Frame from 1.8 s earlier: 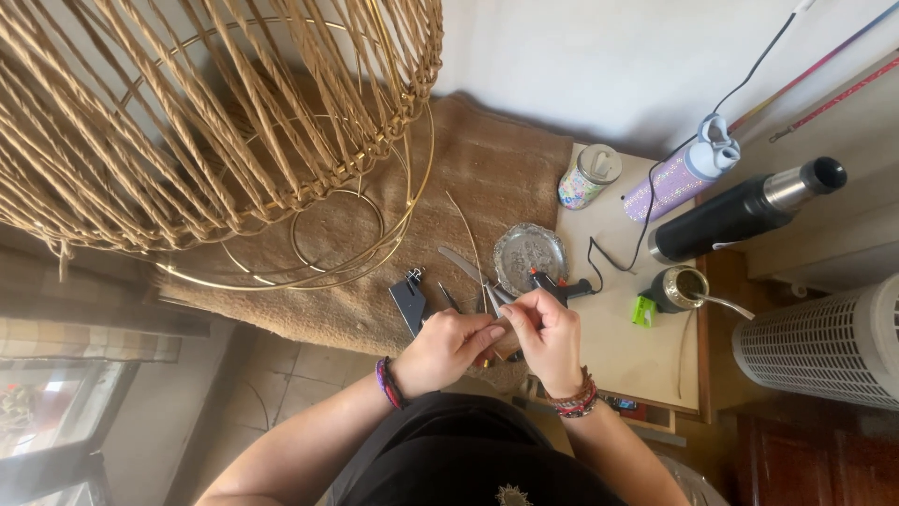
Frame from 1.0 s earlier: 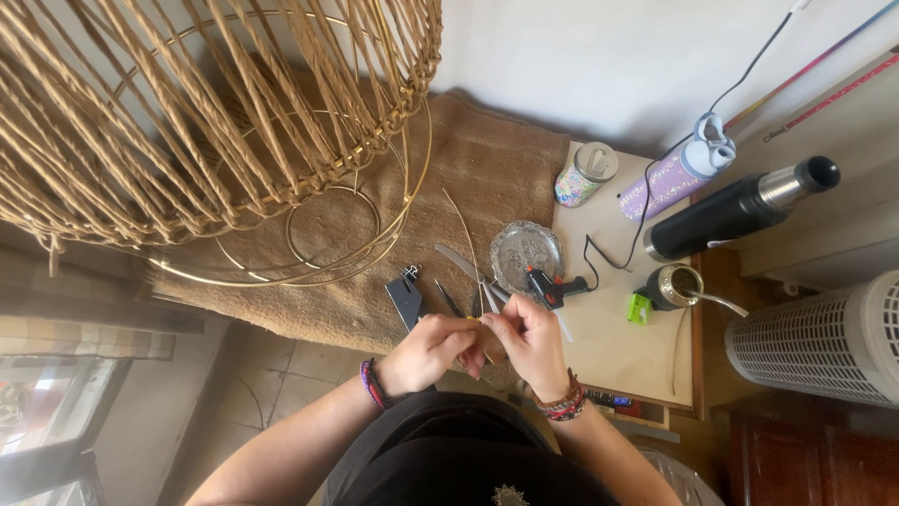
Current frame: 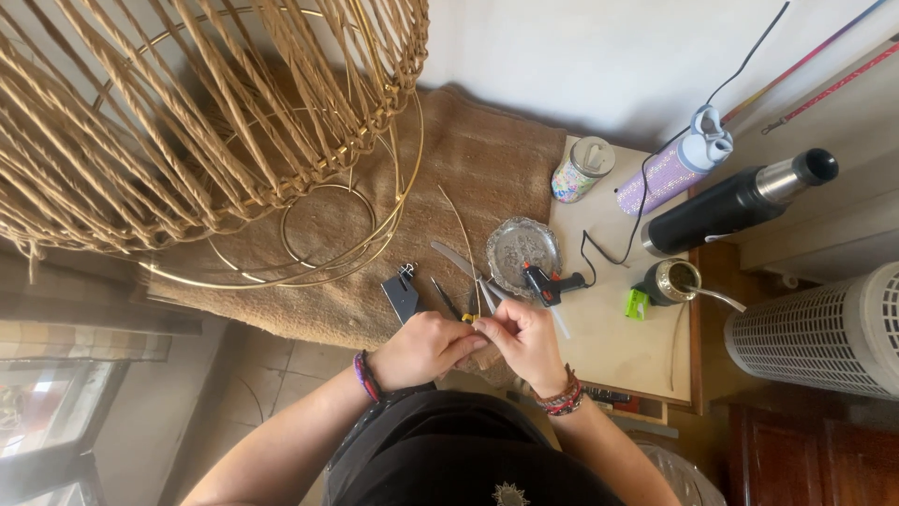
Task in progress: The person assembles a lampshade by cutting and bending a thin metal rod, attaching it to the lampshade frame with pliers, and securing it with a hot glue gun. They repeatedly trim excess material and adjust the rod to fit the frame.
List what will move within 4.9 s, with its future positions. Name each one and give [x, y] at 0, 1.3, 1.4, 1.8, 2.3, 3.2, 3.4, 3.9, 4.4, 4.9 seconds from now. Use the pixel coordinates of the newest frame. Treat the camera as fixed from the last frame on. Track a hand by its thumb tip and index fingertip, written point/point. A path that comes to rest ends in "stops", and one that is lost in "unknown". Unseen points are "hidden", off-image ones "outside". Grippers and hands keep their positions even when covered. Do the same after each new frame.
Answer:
black-handled scissors: [489, 298] [505, 313] [492, 329] [359, 484] [289, 499] outside outside outside outside outside
small brown paper piece: [485, 351] [481, 300] [470, 300] [430, 333] [390, 351] [335, 447] [323, 456] [340, 489] [367, 434] [335, 427]
left hand: [480, 338]/[465, 359] [472, 303]/[476, 275] [458, 306]/[460, 277] [422, 345]/[416, 313] [390, 367]/[382, 334] [337, 462]/[333, 433] [328, 470]/[322, 442] [327, 493]/[334, 397] [346, 458]/[350, 433] [328, 441]/[325, 415]
right hand: [475, 315]/[491, 333] [494, 338]/[508, 320] [480, 357]/[491, 329] [432, 429]/[437, 385] [393, 430]/[404, 395] [334, 500]/[356, 485] outside/[346, 489] [346, 466]/[363, 426] [374, 432]/[403, 413] outside/[345, 468]

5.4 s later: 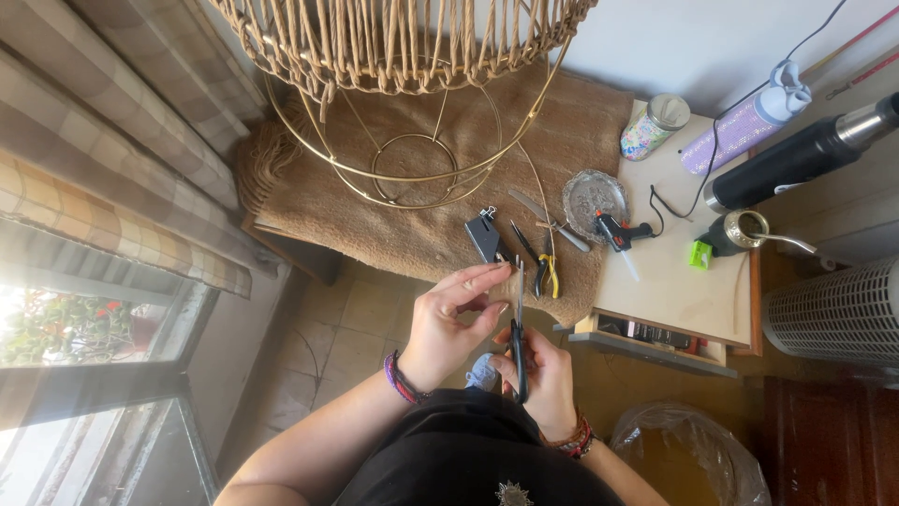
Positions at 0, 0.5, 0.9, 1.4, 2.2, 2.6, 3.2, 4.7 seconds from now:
black-handled scissors: [517, 330] [524, 329] [521, 329] [527, 348] [529, 343] [552, 352] [543, 346] [635, 275]
small brown paper piece: [510, 288] [514, 302] [499, 306] [490, 337] [482, 335] [497, 334] [509, 339] [569, 253]
left hand: [499, 305]/[508, 274] [508, 320]/[517, 287] [486, 319]/[499, 304] [475, 340]/[495, 324] [467, 336]/[488, 320] [491, 348]/[507, 315] [504, 349]/[517, 320] [583, 272]/[574, 250]
right hand: [488, 357]/[500, 346] [494, 353]/[504, 342] [497, 364]/[501, 353] [510, 394]/[515, 367] [514, 384]/[520, 364] [552, 401]/[544, 371] [550, 394]/[539, 357] [605, 283]/[619, 275]

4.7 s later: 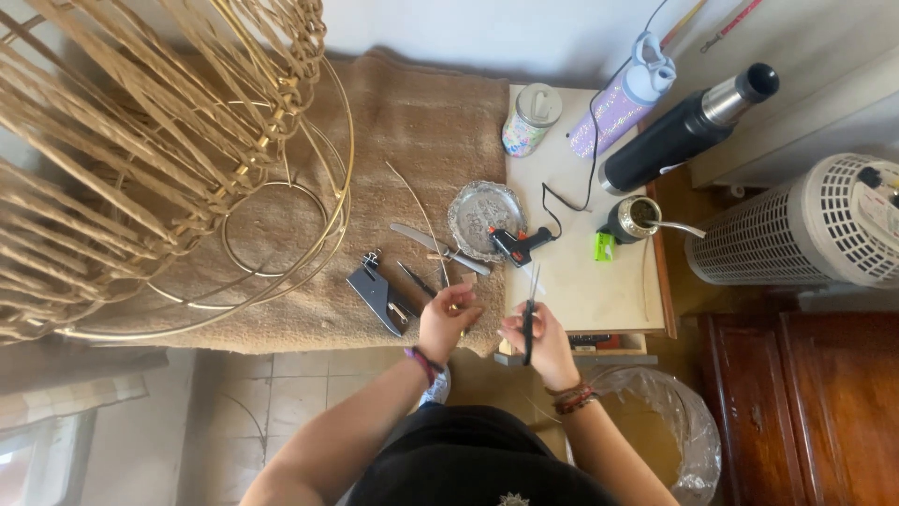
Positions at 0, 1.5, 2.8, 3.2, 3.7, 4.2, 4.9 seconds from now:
black-handled scissors: [530, 312] [484, 368] [507, 304] [519, 279] [503, 293] [530, 301] [492, 368]
small brown paper piece: [464, 291] [460, 333] [460, 330] [444, 291] [478, 297] stops
small brown paper cutting: hidden hidden hidden hidden hidden [479, 273] [470, 318]
left hand: [480, 312]/[469, 285] [461, 337]/[450, 344] [450, 321]/[455, 323] [438, 282]/[447, 284] [472, 286]/[471, 286] [485, 278]/[479, 276] [472, 326]/[461, 335]
right hand: [498, 330]/[515, 311] [459, 409]/[464, 385] [468, 333]/[482, 313] [490, 305]/[503, 289] [489, 308]/[501, 297] [504, 310]/[514, 306] [466, 407]/[469, 380]

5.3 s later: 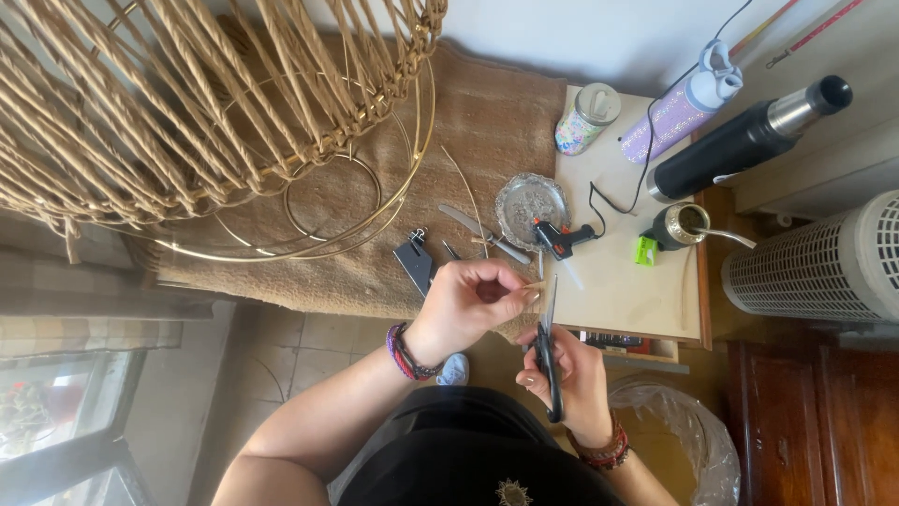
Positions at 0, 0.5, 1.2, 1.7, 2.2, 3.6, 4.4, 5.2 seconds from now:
black-handled scissors: [545, 339] [537, 334] [532, 330] [549, 334] [542, 296] [548, 290] stops
small brown paper cutting: [534, 288] [529, 290] [500, 278] hidden hidden hidden hidden hidden
long tan paper cord: hidden hidden hidden hidden hidden hidden [569, 429] [701, 484]
left hand: [535, 296]/[521, 302] [529, 296]/[515, 304] [494, 277]/[495, 285] [488, 258]/[491, 260] [462, 249]/[463, 255] [642, 457]/[648, 465] [552, 434]/[552, 429] [677, 471]/[687, 480]
right hand: [513, 370]/[520, 345] [504, 362]/[515, 348] [514, 352]/[515, 360] [524, 335]/[528, 344] [546, 322]/[553, 305] [645, 499]/[679, 498] [593, 464]/[598, 461] [704, 498]/[713, 502]

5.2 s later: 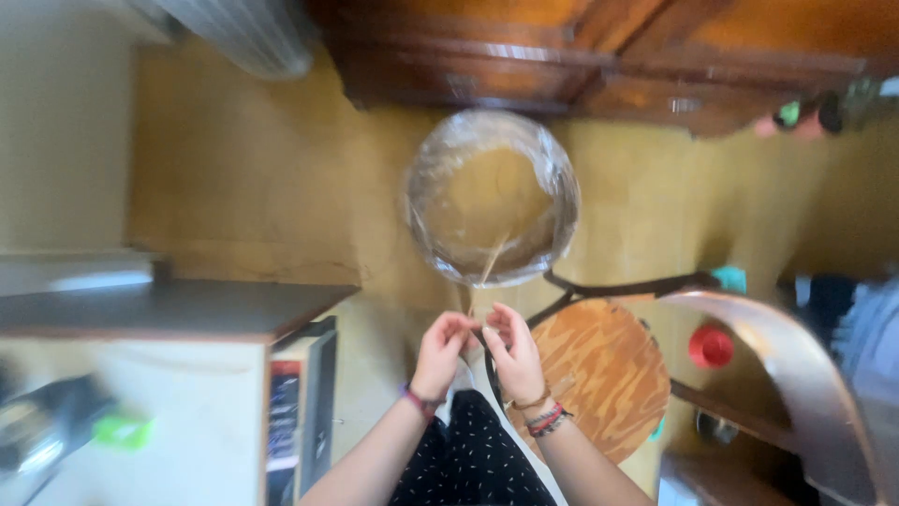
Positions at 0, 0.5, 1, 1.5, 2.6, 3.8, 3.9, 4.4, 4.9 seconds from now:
long tan paper cord: [475, 312] outside outside outside outside outside outside outside outside
left hand: [464, 331]/[473, 325] outside outside outside outside outside outside outside outside
right hand: [487, 330]/[494, 305] outside outside outside outside outside outside outside outside

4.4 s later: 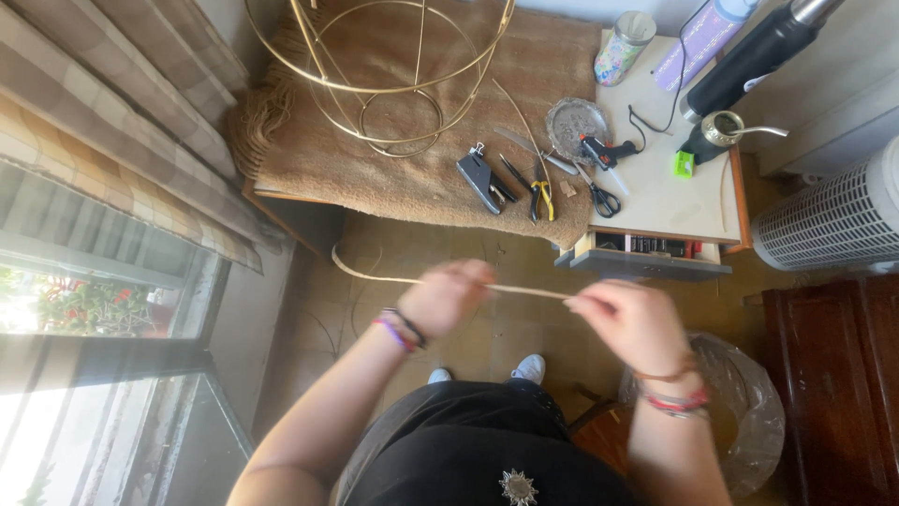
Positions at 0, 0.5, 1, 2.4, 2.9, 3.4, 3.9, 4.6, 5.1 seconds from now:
long tan paper cord: [527, 291] [538, 296] [532, 278] [532, 277] [531, 285] [534, 292] [527, 264] [525, 273] [525, 266]
left hand: [494, 284]/[499, 280] [507, 299]/[514, 305] [451, 272]/[452, 271] [459, 271]/[466, 273] [492, 272]/[505, 275] [519, 300]/[527, 295] [446, 253]/[454, 246] [452, 269]/[465, 272] [465, 261]/[477, 261]
right hand: [572, 300]/[575, 304] [560, 302]/[562, 304] [616, 300]/[614, 310] [594, 295]/[594, 300] [569, 295]/[572, 299] [552, 294]/[554, 298] [605, 286]/[604, 296] [582, 289]/[581, 299] [582, 283]/[579, 294]

